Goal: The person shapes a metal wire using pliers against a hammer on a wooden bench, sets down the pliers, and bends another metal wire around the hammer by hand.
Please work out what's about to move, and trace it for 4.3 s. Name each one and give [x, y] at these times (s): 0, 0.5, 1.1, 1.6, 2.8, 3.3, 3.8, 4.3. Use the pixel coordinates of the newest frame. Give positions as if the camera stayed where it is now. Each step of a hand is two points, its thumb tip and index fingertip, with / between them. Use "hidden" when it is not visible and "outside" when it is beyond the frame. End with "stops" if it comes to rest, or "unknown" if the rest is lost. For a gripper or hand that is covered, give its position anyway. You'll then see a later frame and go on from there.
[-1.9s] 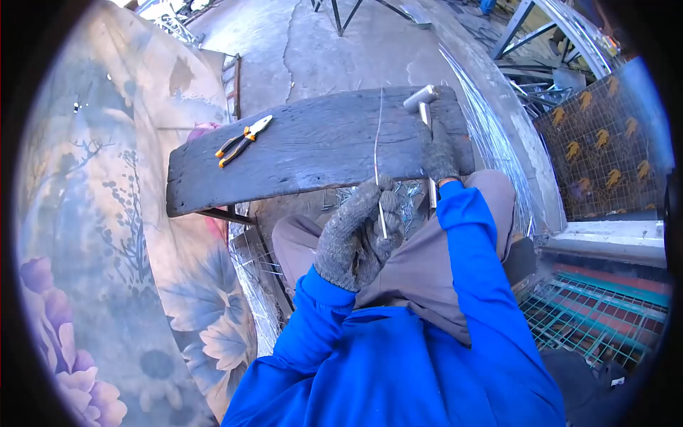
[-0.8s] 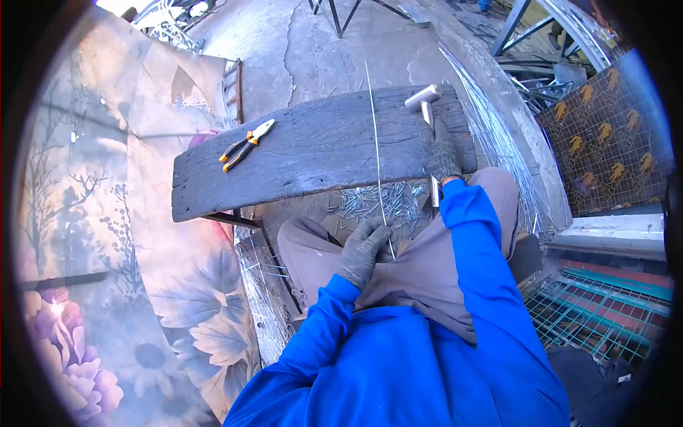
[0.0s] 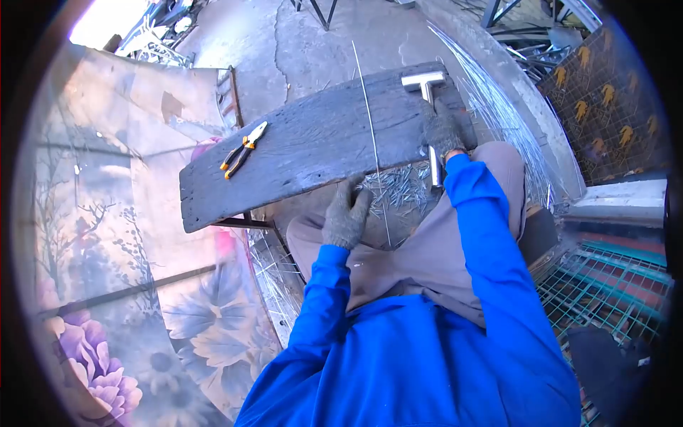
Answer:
thin metal wire: [375, 145] [373, 139] [365, 151] [165, 135] [303, 168] [343, 166] stops
steel hammer: [429, 109] [428, 109] [427, 108] [428, 108] [428, 110] [428, 110] [423, 114] [371, 135]
left hand: [368, 194]/[361, 180] [370, 153]/[380, 140] [364, 178]/[371, 167] [143, 143]/[138, 134] [293, 193]/[294, 191] [319, 242]/[319, 239] stops
right hand: [419, 105]/[424, 107] [421, 101]/[422, 107] [422, 102]/[425, 109] [421, 102]/[422, 109] [421, 104]/[424, 110] [420, 105]/[423, 115] [427, 98]/[412, 114] [369, 151]/[382, 152]

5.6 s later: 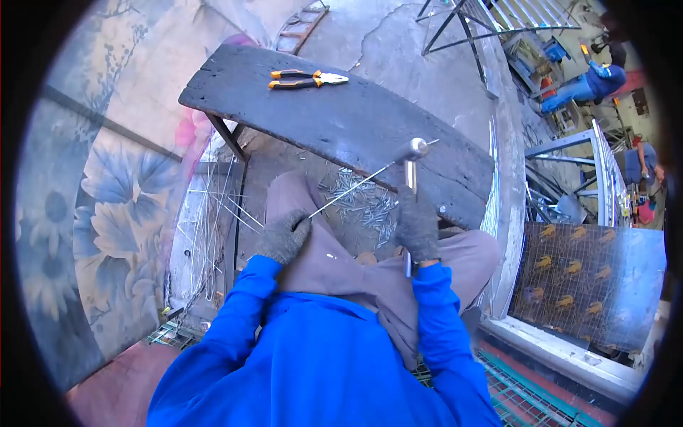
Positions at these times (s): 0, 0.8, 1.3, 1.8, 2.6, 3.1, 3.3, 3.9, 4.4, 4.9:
steel hammer: [411, 181] [450, 168] [411, 176] [437, 164] [448, 142] [459, 137] [433, 146] [439, 147] [436, 148] [455, 148]
right hand: [405, 205]/[403, 186] [432, 188]/[435, 183] [404, 197]/[407, 186] [428, 186]/[434, 175] [439, 157]/[441, 158] [452, 147]/[446, 152] [425, 163]/[431, 148] [432, 171]/[437, 158] [427, 187]/[432, 156] [447, 164]/[444, 162]

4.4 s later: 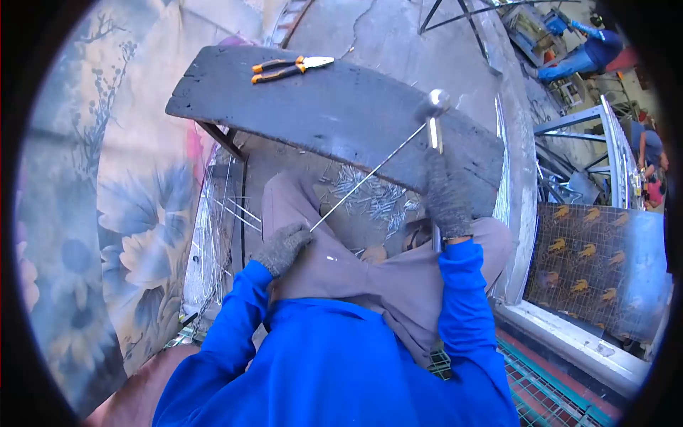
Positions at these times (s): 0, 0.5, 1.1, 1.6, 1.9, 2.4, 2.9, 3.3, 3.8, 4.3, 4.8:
thin metal wire: [370, 175] [374, 172] [375, 175] [386, 167] [385, 167] [395, 162] [405, 172] stops
steel hammer: [435, 141] [456, 141] [440, 154] [423, 164] [438, 157] [420, 168] [468, 173] [453, 171] stops
pliers with orange and black handles: [293, 67] [293, 67] [293, 67] [293, 67] [293, 67] [293, 67] [293, 67] [293, 67] [300, 57] [275, 90] [268, 91]
left hand: [308, 239]/[310, 239] [305, 239]/[310, 238] [313, 240]/[319, 234] [322, 237]/[331, 232] [322, 239]/[330, 235] [335, 229]/[338, 228] [394, 199]/[396, 203] [365, 154]/[358, 156] [296, 68]/[292, 49] [260, 109]/[256, 98] [385, 212]/[384, 210]
right hand: [429, 183]/[432, 150] [448, 160]/[445, 157] [429, 178]/[435, 162] [419, 185]/[419, 167] [425, 185]/[429, 169] [415, 185]/[425, 173] [459, 184]/[469, 179] [446, 184]/[460, 177] [446, 185]/[463, 175] [446, 186]/[458, 180] [445, 187]/[458, 179]

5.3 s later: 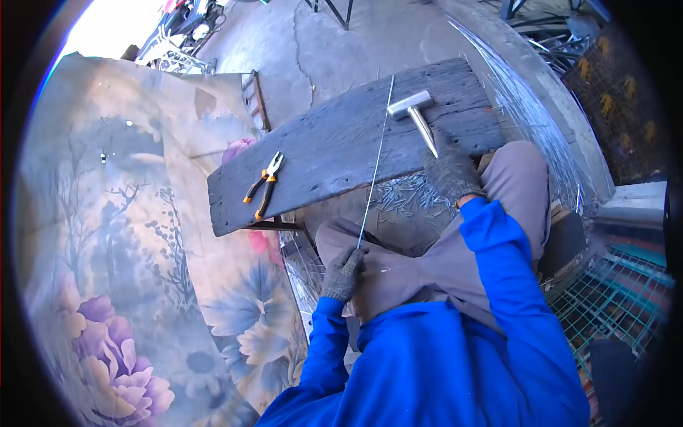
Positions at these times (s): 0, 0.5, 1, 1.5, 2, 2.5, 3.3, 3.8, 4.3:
thin metal wire: [377, 165] [366, 181] stops
steel hammer: [424, 131] [422, 133] [422, 135] [389, 97] [366, 138] [390, 127] [390, 116] [396, 110] [403, 110]
left hand: [360, 252]/[366, 253] [343, 270]/[345, 263] [341, 271]/[338, 263] [342, 267]/[339, 258] stops
right hand: [426, 151]/[436, 136] [425, 155]/[437, 139] [427, 157]/[437, 152] [396, 113]/[387, 128] [379, 165]/[379, 151] [393, 154]/[398, 149] [398, 140]/[402, 130] [402, 141]/[401, 128] [421, 144]/[412, 123]

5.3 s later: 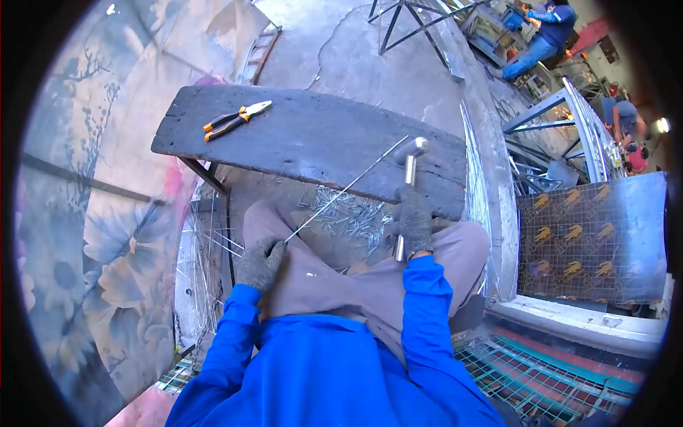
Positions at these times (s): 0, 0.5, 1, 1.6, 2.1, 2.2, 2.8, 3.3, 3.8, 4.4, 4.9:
thin metal wire: [345, 189] [347, 189] [345, 189] [345, 189] [346, 190] [344, 191] [344, 191] [368, 178] [359, 185] [374, 176] [381, 173]
steel hammer: [410, 177] [425, 186] [425, 158] [420, 158] [416, 155] [413, 159] [409, 174] [433, 180] [415, 171] [426, 170] [413, 176]
left hand: [282, 247]/[278, 242] [283, 248]/[279, 245] [279, 248]/[276, 244] [281, 248]/[277, 245] [282, 250]/[278, 247] [282, 250]/[278, 247] [285, 247]/[282, 245] [306, 236]/[302, 231] [306, 235]/[304, 232] [320, 226]/[315, 222] [322, 225]/[316, 222]
right hand: [398, 194]/[396, 193] [424, 188]/[413, 198] [425, 172]/[435, 167] [410, 178]/[420, 168] [406, 178]/[415, 169] [406, 178]/[415, 173] [404, 188]/[403, 191] [430, 187]/[421, 190] [410, 185]/[414, 182] [416, 189]/[420, 182] [405, 199]/[416, 183]

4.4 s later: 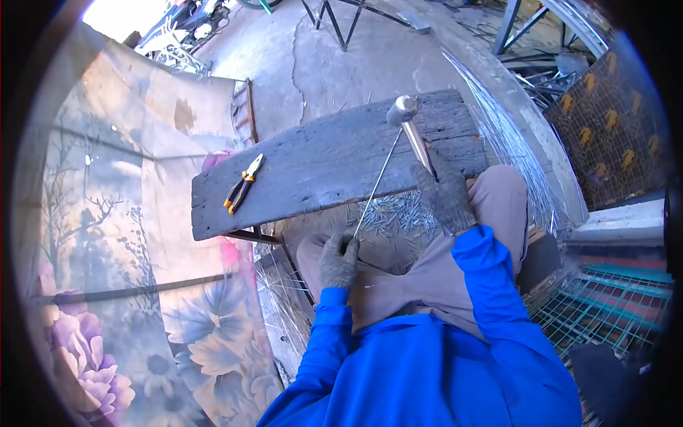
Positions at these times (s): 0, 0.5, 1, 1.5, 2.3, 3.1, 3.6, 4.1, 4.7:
thin metal wire: [382, 173] [386, 167] [386, 165] [388, 162] [391, 194] [439, 164] [436, 175] [386, 181] [387, 188]
steel hammer: [417, 145] [409, 158] [402, 170] [406, 167] [446, 153] [454, 160] [456, 159] [456, 162] [408, 179]
left hand: [355, 243]/[350, 241] [356, 242]/[350, 241] [357, 240]/[350, 239] [359, 235]/[353, 235] [382, 247]/[381, 238] [429, 153]/[451, 140] [424, 169]/[446, 156] [358, 269]/[362, 270] [360, 277]/[364, 275]
right hand: [416, 170]/[420, 158] [410, 185]/[416, 163] [404, 196]/[413, 172] [412, 193]/[419, 174] [437, 169]/[439, 165] [442, 167]/[444, 171] [442, 169]/[444, 173] [444, 174]/[444, 177] [413, 206]/[421, 178]

